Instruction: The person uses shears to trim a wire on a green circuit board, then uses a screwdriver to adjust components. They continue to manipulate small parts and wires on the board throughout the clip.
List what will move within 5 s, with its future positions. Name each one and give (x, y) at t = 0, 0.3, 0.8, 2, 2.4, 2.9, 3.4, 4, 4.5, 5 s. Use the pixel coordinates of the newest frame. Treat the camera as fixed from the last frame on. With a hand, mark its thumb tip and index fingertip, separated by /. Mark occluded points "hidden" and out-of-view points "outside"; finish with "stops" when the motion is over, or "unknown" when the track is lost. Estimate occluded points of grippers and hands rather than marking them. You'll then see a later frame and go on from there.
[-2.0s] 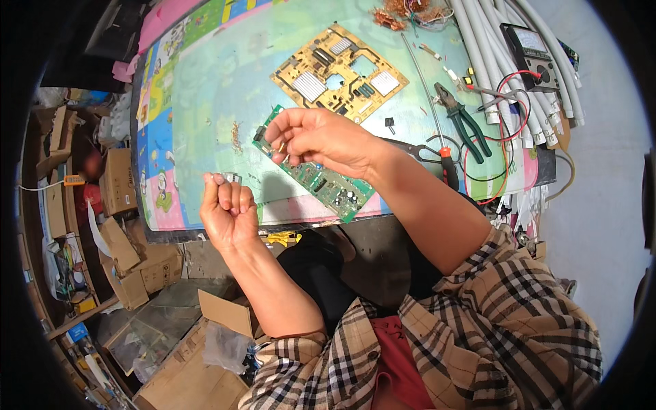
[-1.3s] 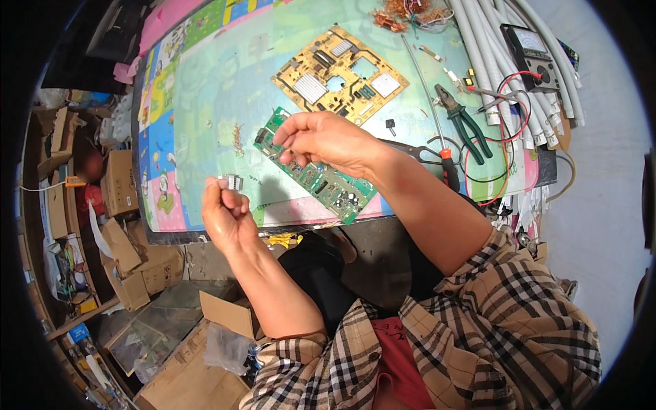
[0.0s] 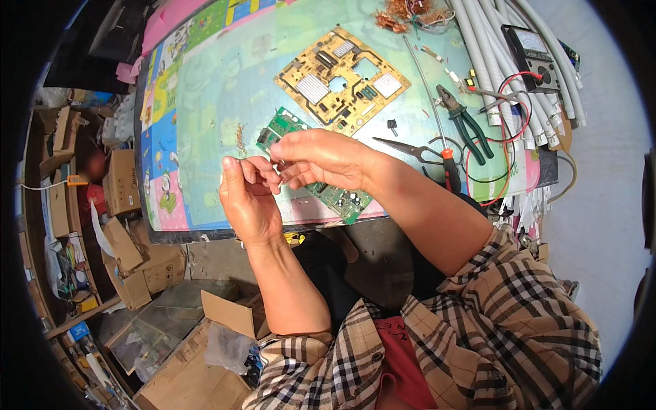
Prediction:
thin copper wire: (277, 166) (273, 172) (271, 169) (282, 170) (280, 172) (285, 165) (290, 155) (304, 124) (298, 135) (298, 129)
left hand: (222, 159)/(249, 179) (214, 165)/(240, 186) (206, 172)/(229, 196) (212, 170)/(235, 195) (197, 183)/(223, 207) (187, 189)/(215, 214) (191, 185)/(217, 211) (251, 160)/(245, 166) (297, 141)/(296, 144) (298, 138)/(301, 145)
right hand: (274, 155)/(275, 160) (273, 158)/(278, 165) (274, 160)/(271, 165) (290, 163)/(283, 161) (291, 159)/(283, 158) (295, 155)/(286, 156) (296, 143)/(291, 134) (310, 113)/(305, 108) (304, 123)/(302, 112) (300, 115)/(295, 117)

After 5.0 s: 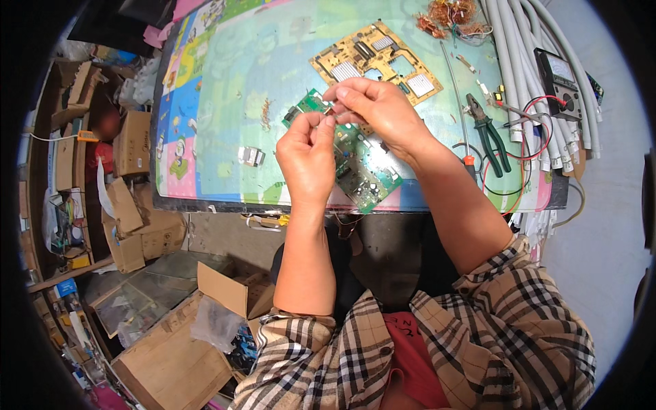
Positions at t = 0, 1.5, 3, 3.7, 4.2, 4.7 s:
thin copper wire: (331, 110) (325, 123) (325, 125) (329, 132) (329, 129) (326, 125)
left hand: (330, 118)/(331, 125) (321, 126)/(326, 125) (309, 127)/(314, 136) (330, 134)/(332, 145) (325, 134)/(324, 151) (320, 133)/(321, 149)
right hand: (337, 95)/(330, 97) (334, 122)/(319, 115) (338, 101)/(338, 120) (328, 124)/(326, 129) (335, 122)/(338, 126) (334, 112)/(344, 122)

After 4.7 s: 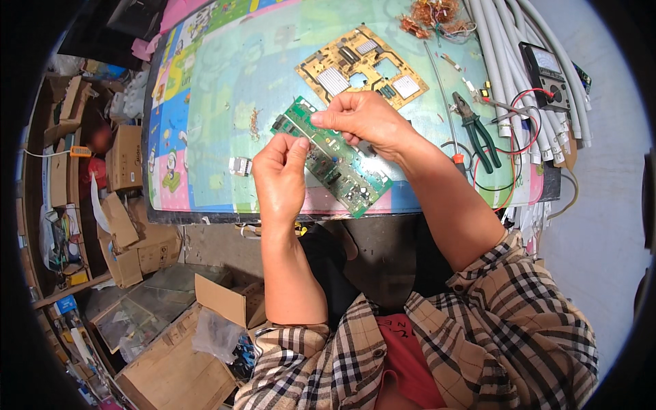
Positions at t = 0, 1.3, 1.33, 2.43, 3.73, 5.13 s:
thin copper wire: (310, 131) (318, 136) (320, 140) (315, 144) (313, 141) (312, 125)
left hand: (304, 139)/(305, 156) (321, 149)/(322, 150) (325, 149)/(325, 146) (311, 145)/(306, 165) (300, 144)/(303, 161) (291, 142)/(295, 159)
right hand: (317, 118)/(327, 127) (317, 123)/(329, 125) (316, 126)/(327, 127) (316, 137)/(317, 141) (325, 136)/(334, 145) (338, 95)/(325, 104)

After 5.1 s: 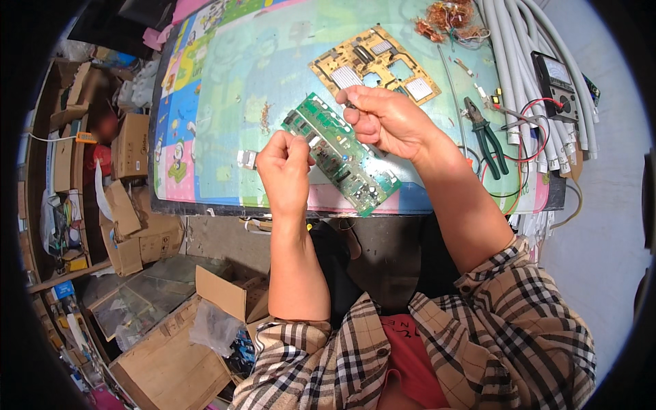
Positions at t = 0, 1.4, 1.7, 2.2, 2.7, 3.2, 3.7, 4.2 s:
left hand: (301, 136)/(305, 154) (316, 131)/(318, 127) (322, 133)/(315, 121) (324, 137)/(323, 131) (319, 134)/(321, 131) (315, 130)/(315, 133) (314, 133)/(314, 135) (304, 129)/(303, 130)
right hand: (352, 92)/(338, 101) (327, 129)/(327, 131) (324, 126)/(326, 125) (329, 116)/(335, 138) (324, 115)/(330, 140) (323, 120)/(323, 135) (331, 114)/(329, 133) (325, 130)/(332, 148)

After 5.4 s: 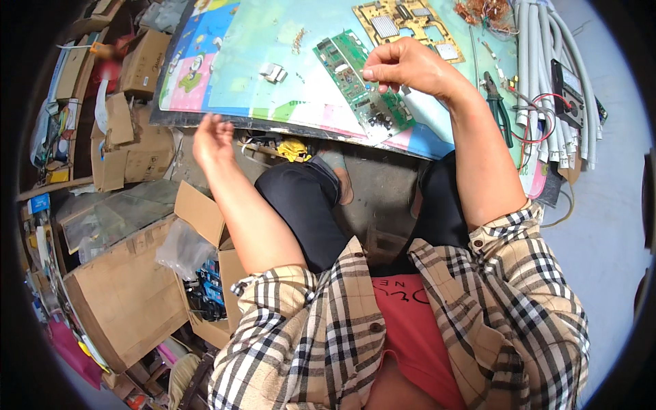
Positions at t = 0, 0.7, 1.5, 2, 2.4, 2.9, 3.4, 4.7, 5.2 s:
thin copper wire: (362, 75) (390, 143) (309, 235) (337, 115) (349, 57) (326, 29) (318, 32) (311, 35) (296, 51)
left hand: (205, 114)/(206, 117) (335, 155)/(339, 176) (244, 158)/(278, 185) (251, 93)/(261, 98) (350, 58)/(352, 54) (317, 33)/(327, 32) (311, 30)/(321, 30) (301, 30)/(312, 26) (283, 26)/(296, 22)
right hand: (366, 76)/(371, 81) (433, 134)/(433, 137) (304, 233)/(312, 203) (348, 118)/(343, 114) (353, 53)/(356, 52) (334, 27)/(326, 21) (322, 38)/(325, 40) (308, 46)/(315, 47) (303, 59)/(307, 64)

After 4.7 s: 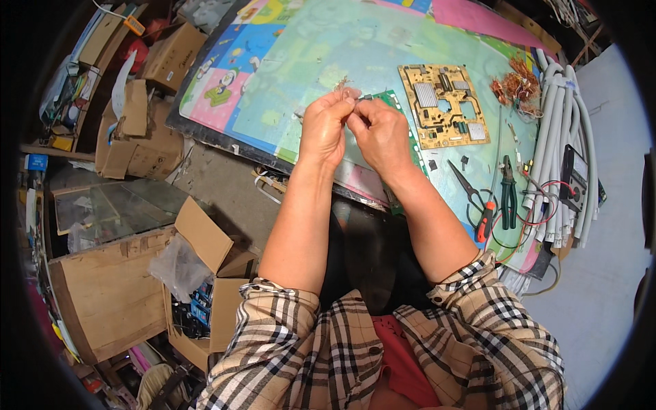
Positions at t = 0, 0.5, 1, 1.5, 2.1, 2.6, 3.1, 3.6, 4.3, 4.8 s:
thin copper wire: (354, 102) (336, 116) (351, 106) (367, 114) (357, 110) (365, 105) (365, 101) (353, 94) (355, 108) (347, 121)
left hand: (346, 94)/(356, 92) (329, 86)/(341, 83) (338, 98)/(347, 95) (369, 119)/(377, 125) (346, 106)/(346, 100) (376, 114)/(381, 117) (357, 100)/(371, 123) (337, 89)/(345, 98) (337, 108)/(338, 119) (334, 112)/(331, 119)
right hand: (349, 115)/(355, 117) (341, 128)/(343, 132) (370, 113)/(369, 114) (371, 108)/(370, 110) (368, 110)/(370, 109) (376, 97)/(374, 99) (377, 95)/(379, 96) (364, 95)/(361, 94) (371, 110)/(372, 113) (367, 126)/(367, 124)

